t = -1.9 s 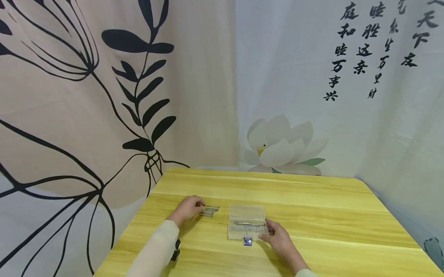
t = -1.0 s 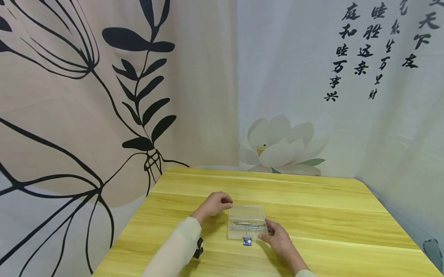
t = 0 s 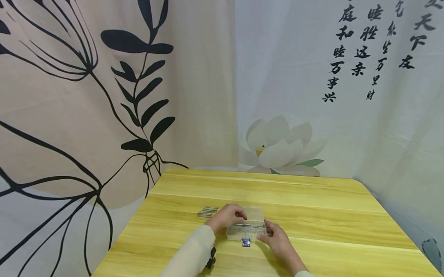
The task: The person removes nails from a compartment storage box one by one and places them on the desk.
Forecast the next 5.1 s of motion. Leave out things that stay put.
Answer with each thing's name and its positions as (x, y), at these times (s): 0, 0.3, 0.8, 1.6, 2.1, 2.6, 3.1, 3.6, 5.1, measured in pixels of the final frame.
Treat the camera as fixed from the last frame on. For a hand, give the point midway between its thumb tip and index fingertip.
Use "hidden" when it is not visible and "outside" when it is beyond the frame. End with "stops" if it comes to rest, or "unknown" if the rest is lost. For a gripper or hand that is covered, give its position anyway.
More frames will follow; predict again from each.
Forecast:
long silver nail: hidden hidden hidden hidden hidden (246, 218) (242, 213) (234, 208) (206, 209)
left hand: (242, 221) (242, 223) (243, 226) (243, 227) (243, 226) (239, 217) (234, 212) (225, 207) (196, 208)

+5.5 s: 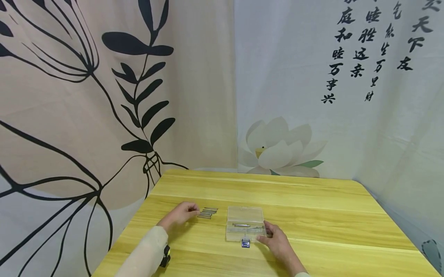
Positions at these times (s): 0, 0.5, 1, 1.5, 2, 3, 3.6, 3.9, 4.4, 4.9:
left hand: (195, 213) (196, 217) (196, 218) (196, 218) (196, 216) (218, 206) (233, 208) (242, 212) (246, 219) (247, 223)

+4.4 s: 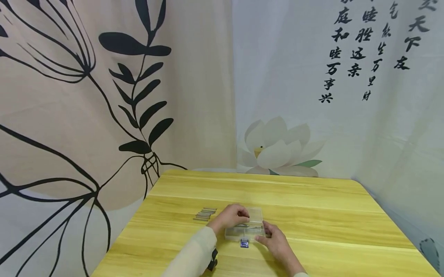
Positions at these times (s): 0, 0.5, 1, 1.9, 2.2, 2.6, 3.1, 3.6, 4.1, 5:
left hand: (245, 219) (245, 223) (247, 225) stops

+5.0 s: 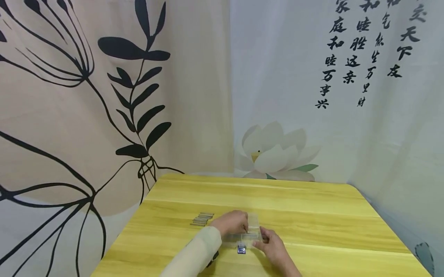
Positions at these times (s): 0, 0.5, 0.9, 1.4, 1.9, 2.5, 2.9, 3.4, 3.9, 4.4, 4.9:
long silver nail: hidden hidden hidden (247, 224) (227, 209) (198, 216) (195, 223) (197, 228) stops
left hand: (242, 232) (242, 232) (242, 232) (238, 224) (218, 209) (190, 215) (186, 220) (188, 224) stops

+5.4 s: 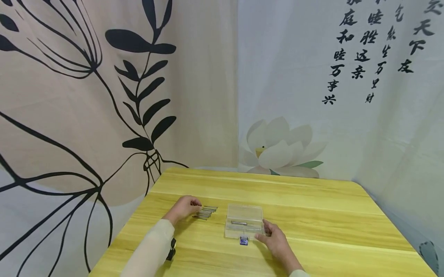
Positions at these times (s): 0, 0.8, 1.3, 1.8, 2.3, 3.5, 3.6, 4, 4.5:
left hand: (198, 207) (226, 202) (238, 210) (244, 216) (244, 220) (246, 225) stops

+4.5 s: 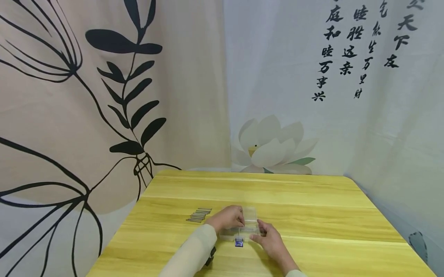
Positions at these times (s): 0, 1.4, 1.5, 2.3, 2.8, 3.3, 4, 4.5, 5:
long silver nail: hidden (229, 205) (227, 204) (210, 206) (197, 215) (194, 222) stops
left hand: (240, 226) (221, 205) (218, 204) (202, 206) (188, 214) (186, 220) stops

